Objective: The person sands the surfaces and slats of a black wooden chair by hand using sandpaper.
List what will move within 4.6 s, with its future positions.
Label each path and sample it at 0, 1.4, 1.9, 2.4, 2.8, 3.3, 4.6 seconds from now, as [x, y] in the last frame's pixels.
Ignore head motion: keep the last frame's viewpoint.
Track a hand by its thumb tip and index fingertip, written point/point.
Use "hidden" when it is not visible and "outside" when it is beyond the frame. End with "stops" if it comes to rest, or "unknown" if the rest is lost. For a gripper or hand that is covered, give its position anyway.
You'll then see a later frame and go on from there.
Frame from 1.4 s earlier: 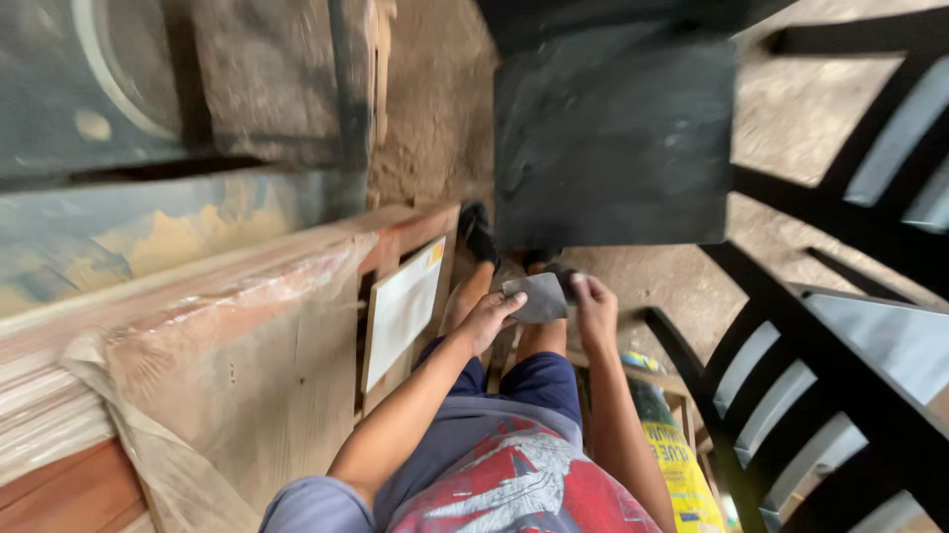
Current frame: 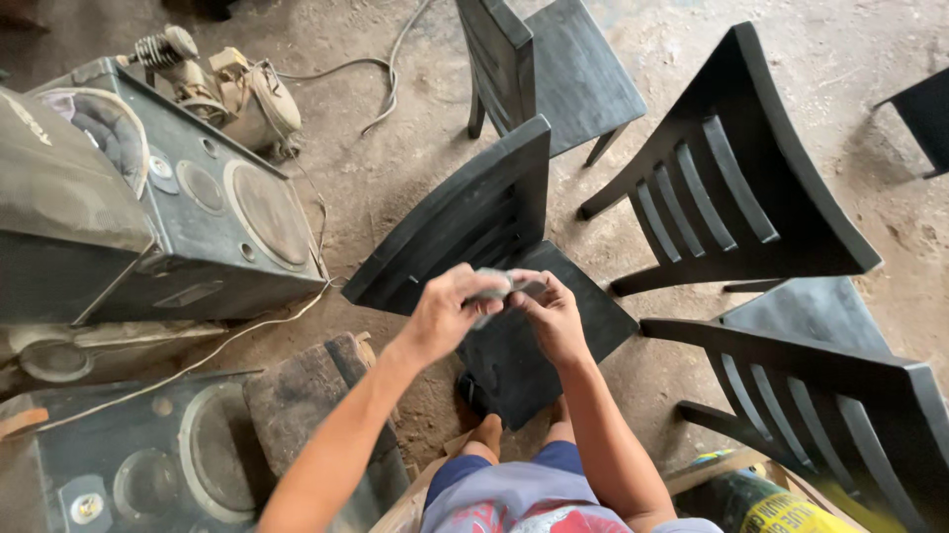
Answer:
gray sandpaper sheet: [488, 290] [435, 168] [430, 168] [435, 162] [453, 159] [467, 147] [501, 221]
small folded sandpaper piece: [525, 283] hidden [364, 334] [469, 199] [549, 139] [540, 205] [542, 238]
left hand: [499, 301]/[503, 278] [437, 174]/[443, 172] [431, 173]/[440, 170] [444, 177]/[444, 165] [476, 176]/[457, 165] [492, 173]/[467, 154] [492, 236]/[484, 203]
right hand: [516, 297]/[521, 288] [435, 238]/[448, 220] [405, 264]/[415, 242] [444, 230]/[459, 203] [502, 173]/[528, 147] [527, 205]/[547, 192] [541, 236]/[527, 230]

